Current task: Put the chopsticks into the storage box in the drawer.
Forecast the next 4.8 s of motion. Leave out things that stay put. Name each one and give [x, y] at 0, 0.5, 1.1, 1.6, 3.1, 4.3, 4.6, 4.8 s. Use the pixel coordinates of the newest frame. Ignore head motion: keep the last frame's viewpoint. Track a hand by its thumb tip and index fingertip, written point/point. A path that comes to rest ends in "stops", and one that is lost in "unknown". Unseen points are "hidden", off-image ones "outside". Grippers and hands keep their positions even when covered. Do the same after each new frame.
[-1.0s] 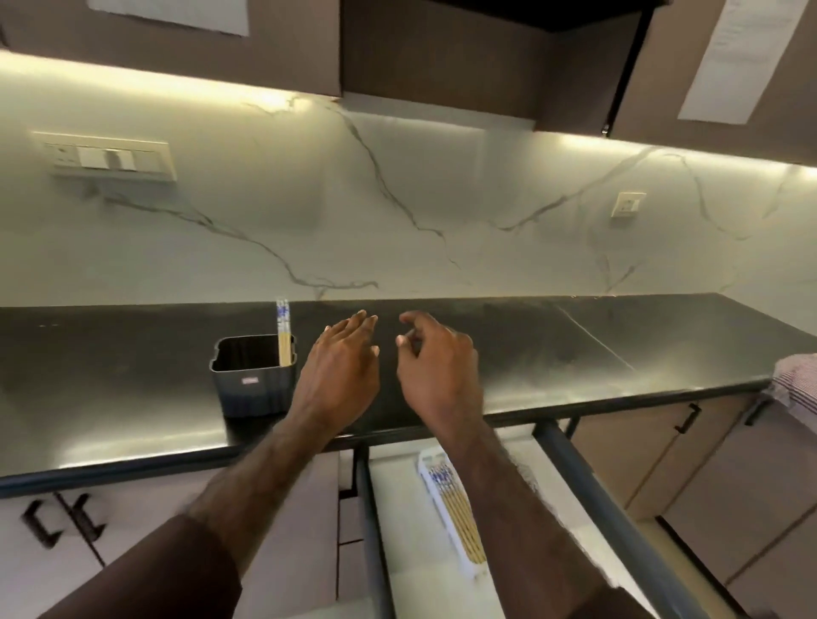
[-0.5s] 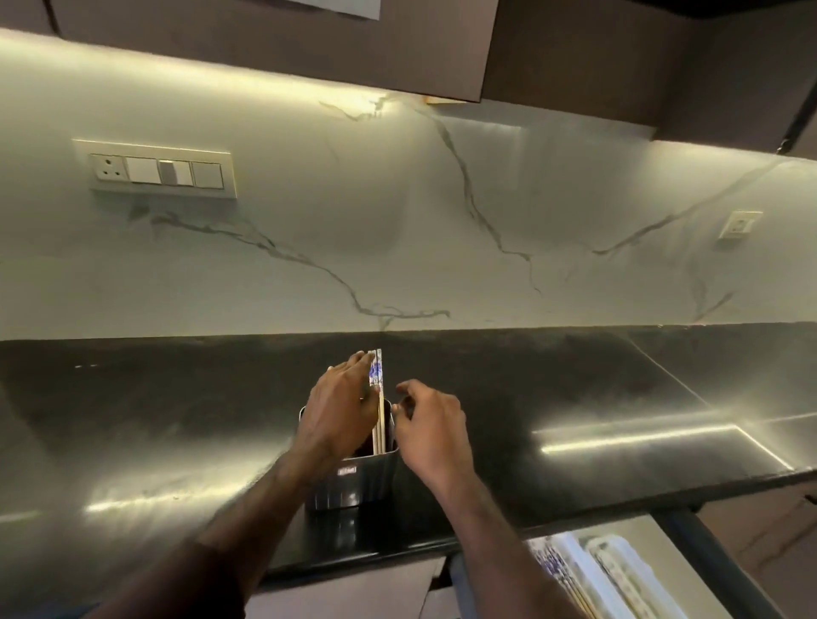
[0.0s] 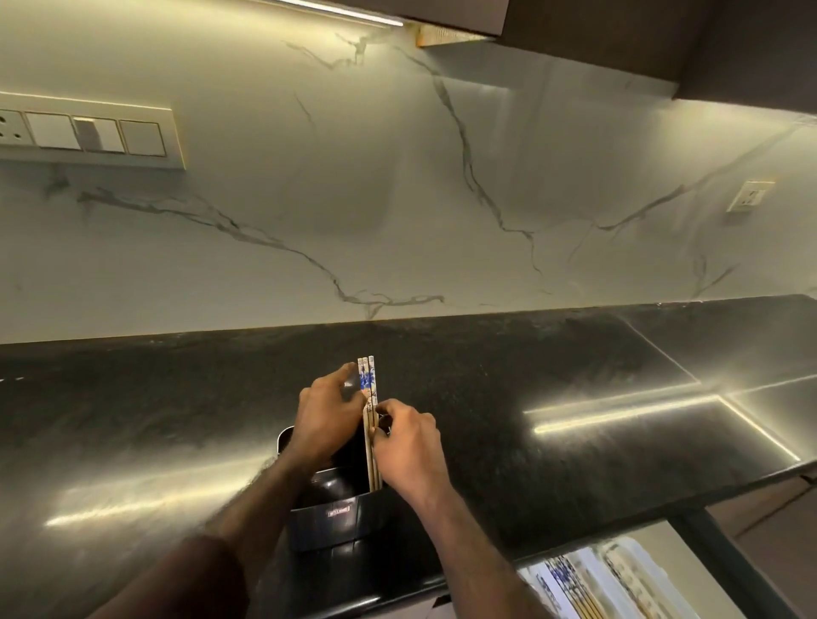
bunch of wooden chopsticks with blue-patterned tops: [370, 431] [371, 432] [393, 366] [697, 515] outside outside outside outside
left hand: [365, 391]/[356, 361] [378, 394]/[376, 381] [408, 316]/[405, 297] [749, 445]/[720, 409] [689, 611]/[655, 583] [656, 617]/[636, 571] outside/[642, 575] outside/[653, 579]
right hand: [376, 424]/[370, 407] [376, 424]/[371, 399] [387, 404]/[379, 399] [680, 571]/[670, 577] outside outside outside outside

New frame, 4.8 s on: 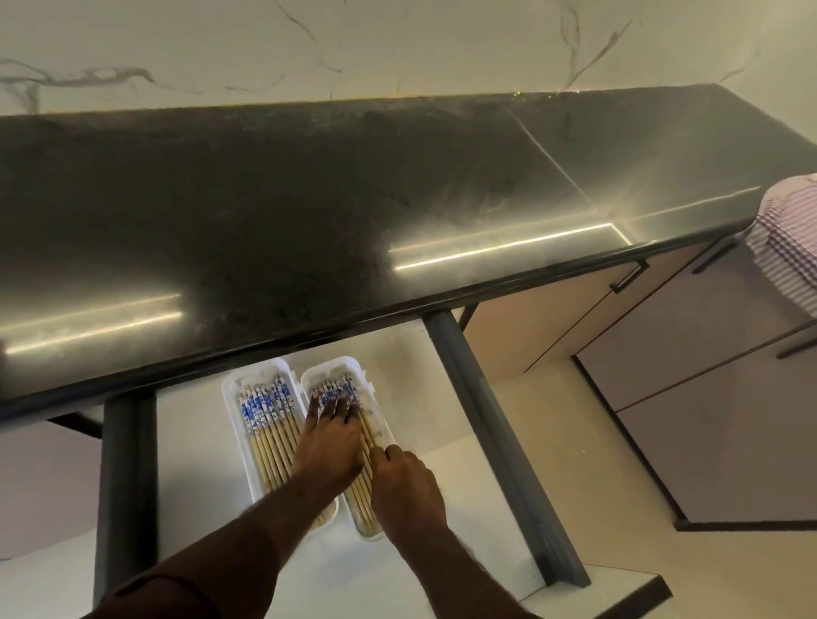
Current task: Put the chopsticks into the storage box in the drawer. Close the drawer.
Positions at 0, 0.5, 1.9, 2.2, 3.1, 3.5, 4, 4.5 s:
kitchen drawer with black handle: [332, 491] [332, 491] [332, 491] [348, 531] [344, 510] [332, 455] [322, 401] [313, 364]
left hand: [366, 440]/[357, 396] [345, 504]/[308, 434] outside outside outside outside [222, 551]/[162, 502] [191, 440]/[112, 405]
right hand: [355, 477]/[365, 449] [368, 527]/[372, 483] outside outside outside outside [353, 525]/[353, 515] [327, 419]/[327, 411]

